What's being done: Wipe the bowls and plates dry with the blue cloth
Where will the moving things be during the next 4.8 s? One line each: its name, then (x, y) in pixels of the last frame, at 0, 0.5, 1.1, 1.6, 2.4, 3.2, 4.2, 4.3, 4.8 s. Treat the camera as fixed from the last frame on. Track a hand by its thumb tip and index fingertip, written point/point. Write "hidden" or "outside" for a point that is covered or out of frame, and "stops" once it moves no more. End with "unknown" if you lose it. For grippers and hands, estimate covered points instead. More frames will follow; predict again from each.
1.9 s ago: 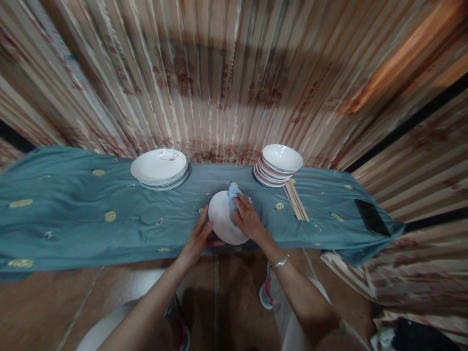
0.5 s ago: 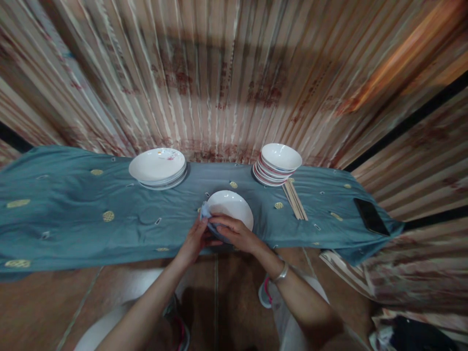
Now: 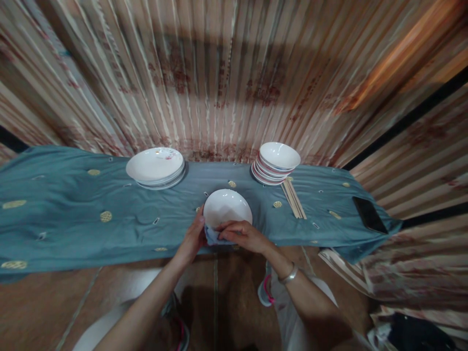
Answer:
light blue cloth: (213, 236) (232, 236) (237, 213) (234, 200) (215, 214) (230, 216) (216, 198) (214, 201) (218, 227)
right hand: (222, 235)/(217, 242) (232, 229)/(236, 242) (242, 218)/(239, 222) (238, 216)/(231, 206) (223, 229)/(214, 224) (234, 221)/(231, 225) (216, 217)/(211, 203) (215, 219)/(208, 207) (225, 233)/(218, 238)

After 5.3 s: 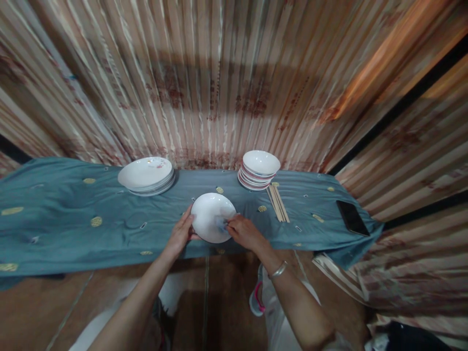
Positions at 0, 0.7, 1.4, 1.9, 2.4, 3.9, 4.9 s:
small white plate: (214, 217) (211, 219) (211, 217) (209, 210) (204, 205) (199, 206) (193, 206)
light blue cloth: (223, 225) (232, 206) (237, 207) (238, 205) (226, 196) (211, 184) (215, 199)
left hand: (197, 214)/(193, 205) (196, 220)/(194, 209) (213, 237)/(221, 239) (205, 221)/(205, 220) (197, 210)/(197, 210) (193, 211)/(195, 212) (184, 207)/(182, 207)
right hand: (226, 227)/(226, 235) (236, 212)/(232, 214) (237, 209)/(233, 209) (239, 200)/(238, 199) (227, 197)/(226, 188) (211, 201)/(210, 183) (213, 207)/(214, 194)

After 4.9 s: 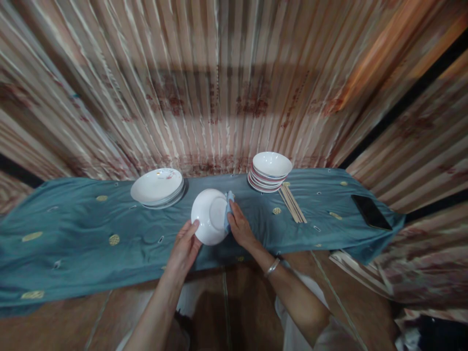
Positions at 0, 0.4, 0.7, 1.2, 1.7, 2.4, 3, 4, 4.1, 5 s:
small white plate: (211, 216) (206, 219) (204, 220) (210, 222) (215, 222) (226, 219) (230, 226) (231, 227) (231, 227) (221, 222)
light blue cloth: (230, 206) (227, 212) (226, 216) (223, 217) (208, 225) (210, 215) (216, 209) (238, 209) (239, 212) (240, 214)
left hand: (203, 219)/(200, 218) (196, 220)/(192, 215) (190, 223)/(189, 213) (194, 222)/(195, 213) (198, 222)/(202, 213) (205, 218)/(212, 215) (222, 228)/(221, 219) (224, 231)/(225, 223) (223, 231)/(225, 223) (208, 222)/(206, 213)
right hand: (228, 214)/(228, 200) (226, 220)/(225, 207) (226, 225)/(224, 212) (225, 238)/(221, 220) (218, 246)/(206, 236) (213, 237)/(205, 223) (222, 225)/(213, 212) (240, 204)/(233, 197) (242, 205)/(236, 199) (240, 211)/(235, 206)

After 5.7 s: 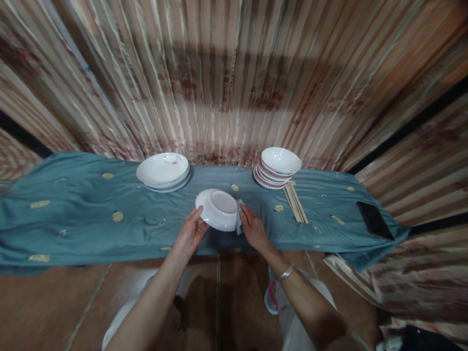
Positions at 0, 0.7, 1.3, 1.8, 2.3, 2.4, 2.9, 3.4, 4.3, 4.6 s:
small white plate: (217, 210) (218, 208) (219, 208) (222, 208) (225, 206) (226, 206) (234, 212) (235, 215) (240, 215) (240, 216)
light blue cloth: (240, 217) (238, 223) (225, 219) (215, 215) (209, 201) (211, 200) (221, 192) (220, 194) (243, 199) (249, 206)
left hand: (203, 209)/(204, 199) (205, 207)/(204, 199) (203, 204)/(207, 199) (200, 202)/(213, 199) (206, 204)/(215, 199) (208, 204)/(217, 199) (228, 216)/(229, 211) (233, 219)/(234, 213) (237, 226)/(241, 220) (236, 225)/(241, 219)
right hand: (241, 214)/(237, 205) (238, 230)/(237, 215) (228, 243)/(220, 226) (223, 239)/(210, 226) (213, 224)/(204, 212) (215, 221)/(206, 209) (226, 208)/(218, 197) (229, 209)/(219, 200) (244, 192)/(237, 188) (249, 194)/(242, 192)

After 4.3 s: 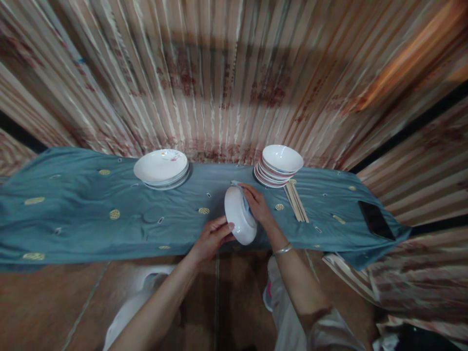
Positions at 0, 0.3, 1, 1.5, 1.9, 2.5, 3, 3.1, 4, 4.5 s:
small white plate: (240, 214) (240, 215) (228, 207) (221, 204) (220, 204) (223, 203) (229, 204) (231, 205) (238, 206) (236, 206)
light blue cloth: (243, 198) (249, 204) (248, 212) (243, 217) (242, 223) (235, 217) (236, 208) (237, 206) (247, 190) (247, 206)
left hand: (237, 225)/(241, 220) (236, 224)/(241, 219) (222, 211)/(222, 205) (216, 206)/(214, 203) (216, 206)/(212, 204) (222, 207)/(221, 203) (230, 216)/(231, 209) (232, 217)/(233, 211) (239, 224)/(242, 219) (237, 222)/(241, 218)
right hand: (244, 190)/(237, 186) (249, 192)/(242, 190) (246, 198)/(241, 197) (244, 209)/(239, 203) (244, 215)/(239, 207) (235, 225)/(230, 211) (238, 220)/(231, 206) (239, 219)/(232, 203) (249, 197)/(243, 187) (249, 199)/(244, 193)

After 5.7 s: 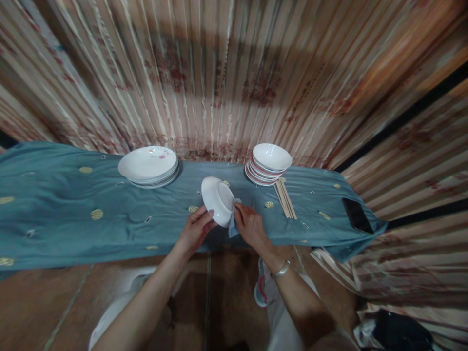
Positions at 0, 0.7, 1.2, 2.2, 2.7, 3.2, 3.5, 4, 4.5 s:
small white plate: (218, 201) (219, 201) (224, 202) (225, 202) (227, 202) (238, 205) (238, 205) (239, 214) (239, 214)
light blue cloth: (234, 220) (230, 228) (231, 218) (237, 210) (240, 231) (252, 231) (261, 227) (266, 221) (255, 199)
left hand: (217, 211)/(218, 206) (219, 211)/(220, 206) (225, 216)/(228, 211) (226, 217)/(230, 212) (229, 218)/(232, 213) (241, 231)/(247, 222) (233, 233)/(248, 221) (227, 239)/(244, 234) (230, 233)/(217, 206)
right hand: (236, 210)/(232, 204) (233, 214)/(228, 208) (234, 209)/(227, 198) (239, 203)/(234, 195) (241, 212)/(234, 209) (252, 210)/(244, 208) (260, 207)/(253, 203) (265, 206)/(259, 200) (255, 201)/(251, 194)

